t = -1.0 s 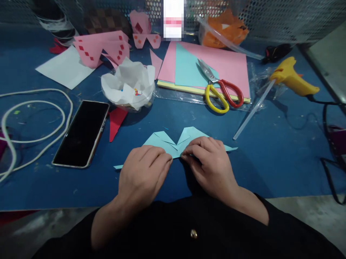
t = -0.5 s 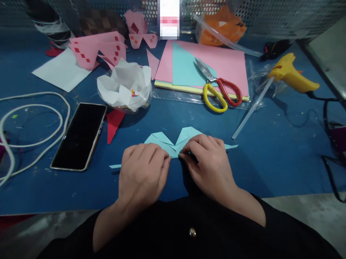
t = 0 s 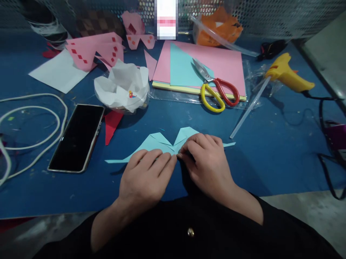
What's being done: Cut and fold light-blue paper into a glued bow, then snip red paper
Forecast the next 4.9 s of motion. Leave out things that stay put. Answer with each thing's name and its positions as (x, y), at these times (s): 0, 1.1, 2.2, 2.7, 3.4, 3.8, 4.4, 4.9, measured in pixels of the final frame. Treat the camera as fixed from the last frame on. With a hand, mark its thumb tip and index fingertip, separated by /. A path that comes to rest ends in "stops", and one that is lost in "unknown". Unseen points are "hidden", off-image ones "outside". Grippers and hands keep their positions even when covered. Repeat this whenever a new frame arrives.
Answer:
left hand: (170, 163)/(176, 157) (185, 178)/(185, 154) (185, 177)/(182, 158) (156, 158)/(159, 162) (144, 158)/(144, 163) (130, 162)/(131, 165) (133, 173)/(142, 159) (147, 179)/(152, 162)
right hand: (183, 152)/(183, 155) (205, 146)/(208, 150) (198, 174)/(190, 158) (176, 189)/(171, 160) (170, 187)/(163, 159) (165, 188)/(156, 159) stops

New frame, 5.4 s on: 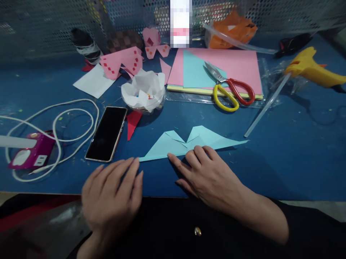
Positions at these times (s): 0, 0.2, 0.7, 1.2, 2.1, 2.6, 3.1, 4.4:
left hand: (142, 175)/(146, 160) (158, 168)/(165, 156) (171, 159)/(178, 154) (175, 154)/(178, 152) (178, 150)/(177, 154) (174, 148)/(176, 150) (181, 155)/(189, 148) (185, 163)/(194, 147)
right hand: (176, 179)/(168, 153) (182, 174)/(177, 150) (210, 154)/(201, 151) (198, 149)/(195, 152) (195, 146)/(195, 151) (197, 146)/(196, 150) (197, 146)/(197, 150) (232, 141)/(233, 146)

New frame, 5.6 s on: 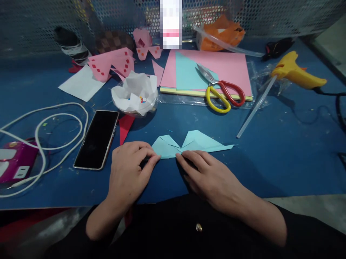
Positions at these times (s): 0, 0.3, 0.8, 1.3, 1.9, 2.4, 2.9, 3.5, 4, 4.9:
left hand: (158, 154)/(156, 159) (147, 154)/(145, 159) (147, 166)/(154, 153) (152, 177)/(157, 157) (157, 177)/(161, 161) (166, 163)/(174, 155) (170, 161)/(176, 154) (174, 159)/(176, 155) (173, 158)/(175, 155) (171, 150)/(170, 155)
right hand: (185, 174)/(175, 155) (185, 174)/(170, 157) (180, 175)/(164, 158) (181, 176)/(165, 159) (183, 175)/(171, 158) (197, 158)/(190, 154) (194, 156)/(188, 154) (192, 155)/(186, 153) (186, 150)/(183, 152) (188, 147)/(187, 150)

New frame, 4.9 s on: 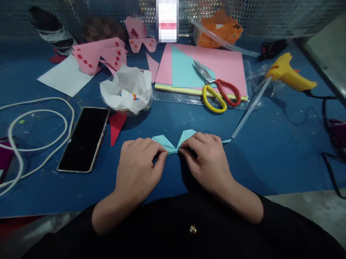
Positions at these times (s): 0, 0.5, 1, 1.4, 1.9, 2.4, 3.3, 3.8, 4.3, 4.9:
left hand: (166, 151)/(165, 156) (162, 151)/(164, 151) (173, 164)/(179, 153) (176, 167)/(180, 152) (181, 170)/(188, 148) (181, 168)/(188, 150) (176, 171)/(181, 152) (159, 157)/(163, 154) (157, 151)/(155, 158) (125, 157)/(124, 164)
right hand: (183, 148)/(182, 151) (186, 147)/(184, 151) (188, 147)/(185, 148) (207, 142)/(202, 144) (213, 140)/(211, 141) (237, 136)/(230, 136) (213, 164)/(220, 142) (178, 172)/(173, 152) (176, 176)/(168, 153) (177, 174)/(167, 155)

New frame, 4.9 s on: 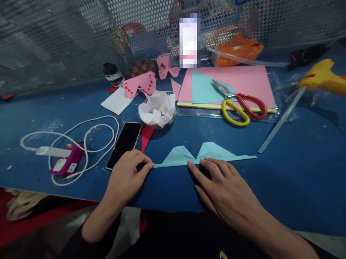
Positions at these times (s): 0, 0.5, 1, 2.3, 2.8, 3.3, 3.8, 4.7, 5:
yellow hot glue gun: (325, 78) (325, 78) (325, 78) (325, 78) (325, 78) (335, 70) (328, 68) (251, 184) (237, 191)
left hand: (152, 161)/(151, 167) (190, 183)/(191, 163) (181, 182)/(181, 164) (196, 192)/(192, 163) unknown
right hand: (197, 183)/(188, 163) (199, 182)/(189, 164) (202, 183)/(189, 164) (232, 175)/(232, 153) (240, 172)/(237, 151) (339, 97)/outside (323, 79)/(334, 69) (244, 192)/(237, 184) (227, 197)/(229, 190)

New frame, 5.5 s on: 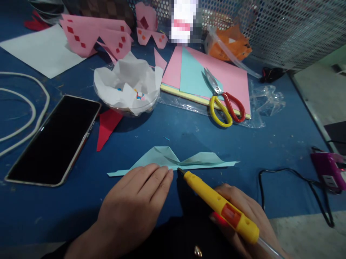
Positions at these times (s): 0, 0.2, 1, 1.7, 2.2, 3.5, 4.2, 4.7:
yellow hot glue gun: (223, 207) (224, 207) (225, 206) (252, 225) (281, 205) (278, 200) (307, 245) (182, 221)
left hand: (160, 183)/(172, 172) (162, 182)/(173, 172) (161, 182)/(172, 172) (160, 181)/(171, 172) (153, 187)/(167, 172) (155, 185)/(170, 172) (156, 182)/(163, 169) (115, 192)/(127, 180)
right hand: (213, 209)/(213, 203) (210, 207)/(212, 199) (213, 209)/(215, 201) (230, 217)/(227, 210) (259, 207)/(253, 203) (256, 203)/(254, 203) (263, 229)/(250, 216) (180, 213)/(181, 208)

